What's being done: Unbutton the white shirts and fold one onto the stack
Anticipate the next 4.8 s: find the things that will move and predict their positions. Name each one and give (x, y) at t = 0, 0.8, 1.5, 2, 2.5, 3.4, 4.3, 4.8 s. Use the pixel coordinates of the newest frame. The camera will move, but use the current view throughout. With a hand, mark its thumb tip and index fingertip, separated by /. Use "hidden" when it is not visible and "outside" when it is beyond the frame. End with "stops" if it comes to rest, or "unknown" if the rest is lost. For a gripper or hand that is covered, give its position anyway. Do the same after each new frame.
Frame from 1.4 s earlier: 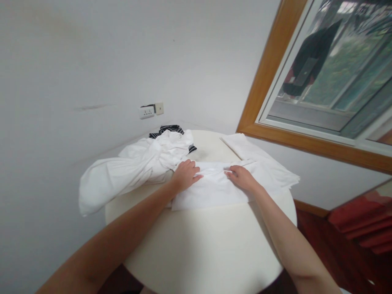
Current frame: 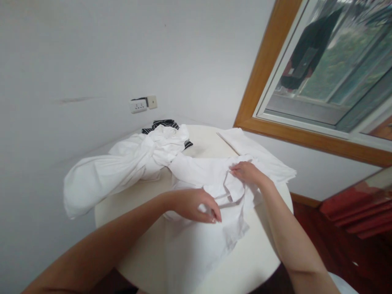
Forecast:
white button-up shirt: (207, 200) (213, 211) (212, 213) (213, 217) stops
left hand: (216, 224)/(224, 224) (199, 165)/(198, 170) (193, 157)/(193, 164) (196, 158)/(198, 163) (177, 142)/(179, 148) (190, 167)/(197, 164) (200, 172)/(203, 169) (203, 173)/(200, 173)
right hand: (232, 172)/(231, 171) (242, 181)/(248, 187) (239, 181)/(233, 166) (246, 154)/(244, 155) (235, 153)/(237, 143) (231, 170)/(228, 166) (235, 169)/(225, 164) (215, 180)/(214, 178)

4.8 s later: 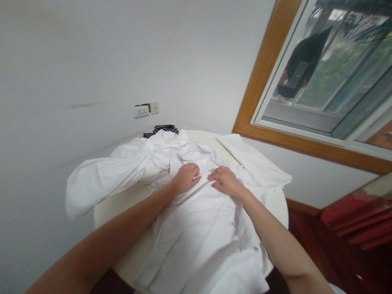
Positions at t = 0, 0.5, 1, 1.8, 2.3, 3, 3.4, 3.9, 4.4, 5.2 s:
white button-up shirt: (207, 220) (208, 219) (208, 216) (211, 218) (211, 222) (206, 225) (206, 221) (203, 216) (203, 211) (203, 211)
left hand: (201, 177)/(198, 176) (183, 153)/(181, 157) (172, 144)/(172, 145) (190, 177)/(196, 171) (191, 180)/(200, 180) (203, 174)/(210, 170) (204, 169)/(207, 167) (202, 164)/(204, 165) (200, 163)/(205, 163) (203, 161)/(205, 159)
right hand: (212, 183)/(211, 182) (244, 159)/(244, 163) (263, 158)/(262, 157) (211, 180)/(208, 172) (214, 193)/(212, 189) (210, 175)/(209, 165) (209, 171)/(208, 170) (209, 168)/(207, 167) (209, 168)/(204, 165) (209, 166)/(206, 156)

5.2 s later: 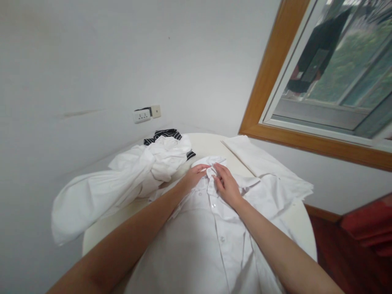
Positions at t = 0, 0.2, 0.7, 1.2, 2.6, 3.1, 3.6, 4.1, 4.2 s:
left hand: (209, 171)/(211, 168) (211, 177)/(214, 172) (211, 177)/(213, 177) (212, 176)/(212, 177) (212, 181)/(214, 181) (213, 180)/(211, 181) (211, 177)/(213, 179) (205, 170)/(206, 175) (204, 169)/(205, 173)
right hand: (216, 178)/(213, 165) (216, 178)/(214, 166) (219, 177)/(216, 176) (218, 178)/(216, 179) (234, 167)/(234, 171) (231, 168)/(232, 172) (233, 168)/(233, 171) (225, 171)/(225, 164) (218, 179)/(217, 171)

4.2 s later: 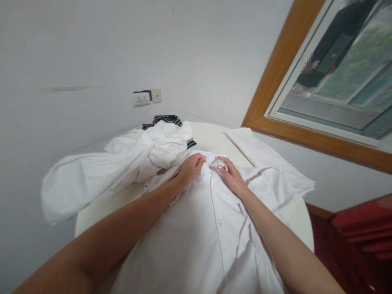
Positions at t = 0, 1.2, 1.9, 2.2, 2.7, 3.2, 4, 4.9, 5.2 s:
white button-up shirt: (209, 222) (215, 223) (215, 223) (216, 223) (225, 222) (213, 214) (211, 211) stops
left hand: (204, 158)/(206, 163) (216, 173)/(218, 177) (218, 175)/(218, 177) (217, 174)/(217, 177) (226, 198)/(225, 191) (206, 166)/(208, 167) (212, 166)/(212, 164) (215, 164)/(216, 165) (216, 164)/(215, 167)
right hand: (219, 169)/(218, 161) (222, 167)/(222, 173) (219, 171)/(220, 176) (225, 166)/(226, 172) (242, 158)/(240, 165) (223, 177)/(211, 166) (222, 165)/(220, 170) (225, 164)/(221, 166) (224, 166)/(219, 167)

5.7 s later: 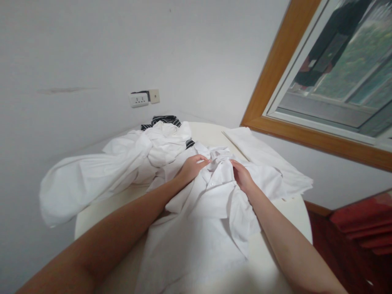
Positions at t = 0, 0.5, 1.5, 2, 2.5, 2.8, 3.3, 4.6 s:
left hand: (210, 160)/(208, 163) (196, 151)/(197, 155) (216, 172)/(220, 169) (215, 171)/(217, 168) (214, 171)/(215, 169) (209, 161)/(208, 162) (205, 165)/(206, 158) (227, 185)/(213, 150)
right hand: (229, 162)/(225, 163) (217, 176)/(220, 177) (225, 166)/(224, 169) (223, 167)/(222, 170) (221, 169)/(220, 172) (230, 161)/(226, 164) (222, 167)/(224, 168) (219, 169)/(216, 161)

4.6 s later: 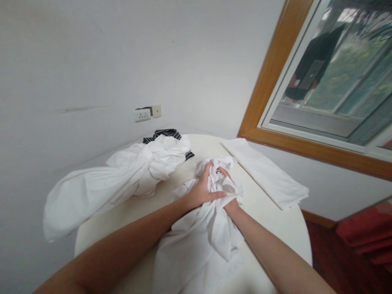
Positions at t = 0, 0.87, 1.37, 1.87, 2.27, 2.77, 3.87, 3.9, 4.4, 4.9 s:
white button-up shirt: (203, 222) hidden hidden (153, 152) stops
folded white shirt: (266, 173) (266, 173) (266, 173) (266, 173) (266, 173) (262, 168) (248, 163) (246, 163) (208, 181) (202, 192)
right hand: (217, 180)/(214, 172) (237, 168)/(229, 168) (233, 168)/(224, 170) (233, 168)/(226, 169) (239, 168)/(238, 164) (248, 171)/(250, 169) (253, 157)/(251, 155) (254, 158)/(252, 154) (236, 189)/(236, 180) (241, 181)/(239, 178)

